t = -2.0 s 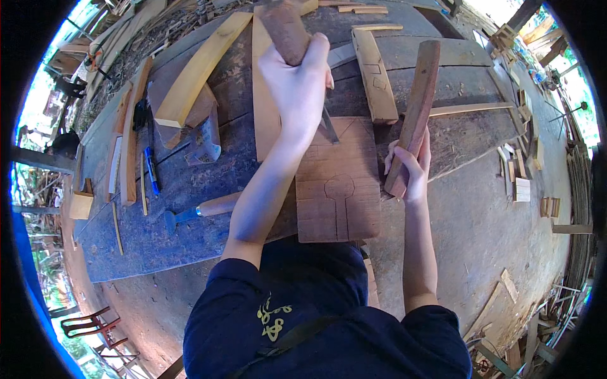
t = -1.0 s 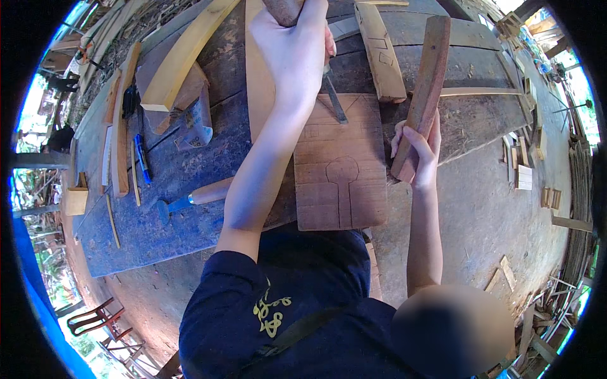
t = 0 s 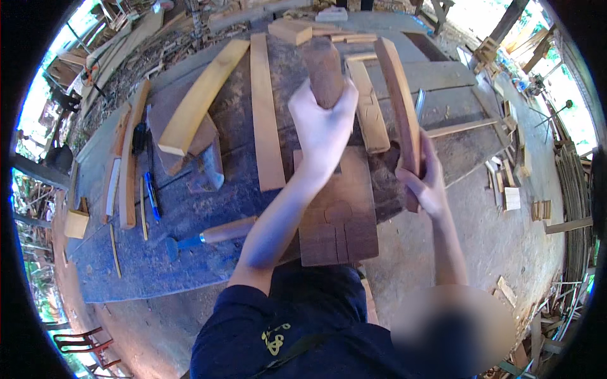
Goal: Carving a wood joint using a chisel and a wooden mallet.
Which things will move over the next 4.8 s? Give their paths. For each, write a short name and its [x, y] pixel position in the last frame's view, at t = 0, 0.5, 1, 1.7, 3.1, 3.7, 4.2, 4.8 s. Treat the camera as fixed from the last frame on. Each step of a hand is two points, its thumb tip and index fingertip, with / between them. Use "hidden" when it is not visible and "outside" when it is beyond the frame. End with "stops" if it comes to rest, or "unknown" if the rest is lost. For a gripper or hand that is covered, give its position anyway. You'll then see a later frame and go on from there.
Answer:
narrow chisel with thick wooden handle: [329, 99] [345, 110] [342, 107] [356, 119] [355, 117] [358, 116] [359, 122] [349, 122]
reddish wooden bar mallet: [406, 121] [401, 70] [423, 45] [390, 66] [435, 55] [515, 25] [472, 19] [419, 134]
left hand: [344, 81]/[342, 92] [366, 88]/[360, 105] [364, 93]/[358, 92] [378, 100]/[371, 104] [374, 101]/[366, 97] [378, 100]/[369, 99] [378, 108]/[371, 98] [367, 97]/[363, 109]
right hand: [403, 168]/[411, 129] [471, 175]/[453, 86] [483, 160]/[479, 65] [470, 176]/[452, 81] [492, 176]/[489, 72] [522, 154]/[550, 65] [497, 149]/[502, 63] [398, 176]/[407, 151]

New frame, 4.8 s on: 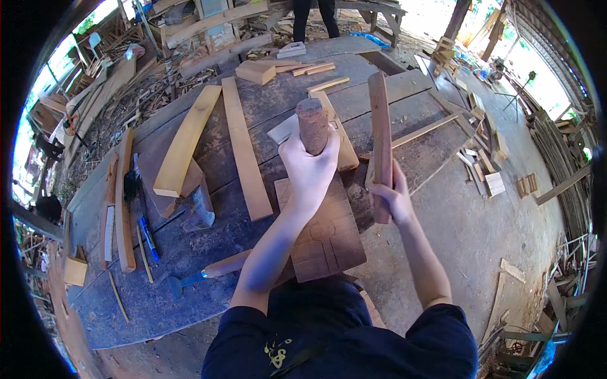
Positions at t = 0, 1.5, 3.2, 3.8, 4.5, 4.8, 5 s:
narrow chisel with thick wooden handle: [316, 149] [309, 153] [284, 136] [287, 135] [303, 133] [313, 129] [313, 127]
reddish wooden bar mallet: [382, 147] [370, 157] stops
left hand: [327, 125]/[326, 135] [320, 128]/[320, 138] [302, 112]/[303, 123] [305, 111]/[303, 120] [315, 107]/[314, 121] [328, 105]/[325, 118] [328, 105]/[325, 116]

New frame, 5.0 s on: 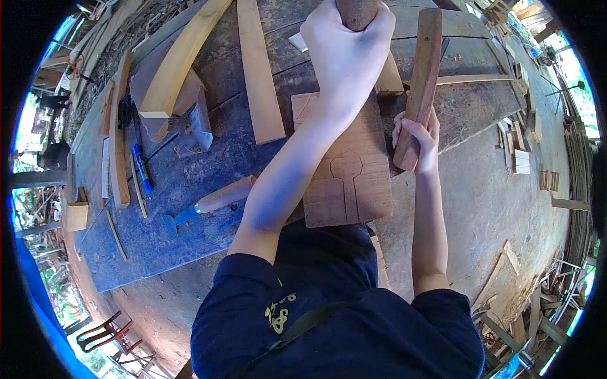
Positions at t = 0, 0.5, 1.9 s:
reddish wooden bar mallet: [422, 89] [422, 89] outside
left hand: [382, 3]/[376, 17] outside/[379, 12] [378, 20]/[363, 21]

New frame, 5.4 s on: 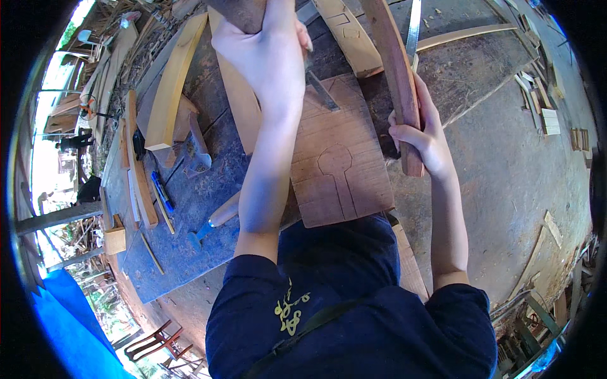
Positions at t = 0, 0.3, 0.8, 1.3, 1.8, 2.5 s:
narrow chisel with thick wooden handle: [270, 36] [284, 24] [296, 18] [296, 33] [315, 25] [315, 25]
reddish wooden bar mallet: [402, 78] [401, 77] [400, 71] hidden outside hidden
left hand: outside/[282, 7] outside outside [314, 5]/[308, 15] outside/[323, 7] [331, 1]/[321, 8]

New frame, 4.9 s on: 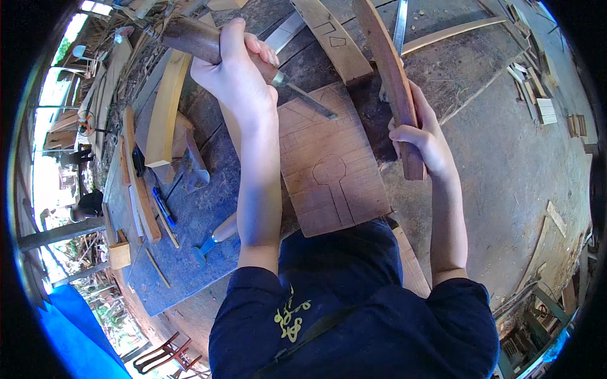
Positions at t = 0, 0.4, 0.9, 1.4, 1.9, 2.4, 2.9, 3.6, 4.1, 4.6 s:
narrow chisel with thick wooden handle: [243, 59] [247, 58] [265, 40] [285, 31] [314, 25] [306, 23] [329, 26] [326, 27] [320, 24] [314, 28]
reddish wooden bar mallet: [396, 81] [396, 81] [397, 82] hidden outside outside hidden hidden hidden hidden
left hand: [240, 21]/[238, 37] [238, 20]/[240, 40] outside/[279, 11] [294, 4]/[295, 27] [327, 5]/[318, 14] [318, 5]/[309, 11] outside/[333, 14] [339, 1]/[332, 19] [340, 5]/[329, 12] [332, 12]/[324, 20]

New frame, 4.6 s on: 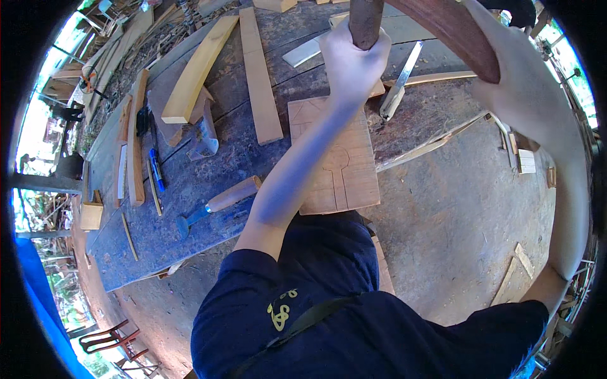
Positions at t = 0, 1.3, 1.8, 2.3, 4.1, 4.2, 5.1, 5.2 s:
narrow chisel with thick wooden handle: [363, 45] [350, 35] [358, 42] [365, 47] [296, 52] [297, 52] [315, 63] [315, 61]
reddish wooden bar mallet: hidden [492, 77] [496, 13] [523, 21] [396, 95] [397, 95] [393, 98] [392, 97]
left hand: [379, 37]/[372, 41] [371, 20]/[364, 32] [425, 41]/[415, 46] [377, 38]/[367, 41] [318, 28]/[315, 38] [316, 28]/[315, 39] [333, 38]/[331, 48] [333, 37]/[331, 49]

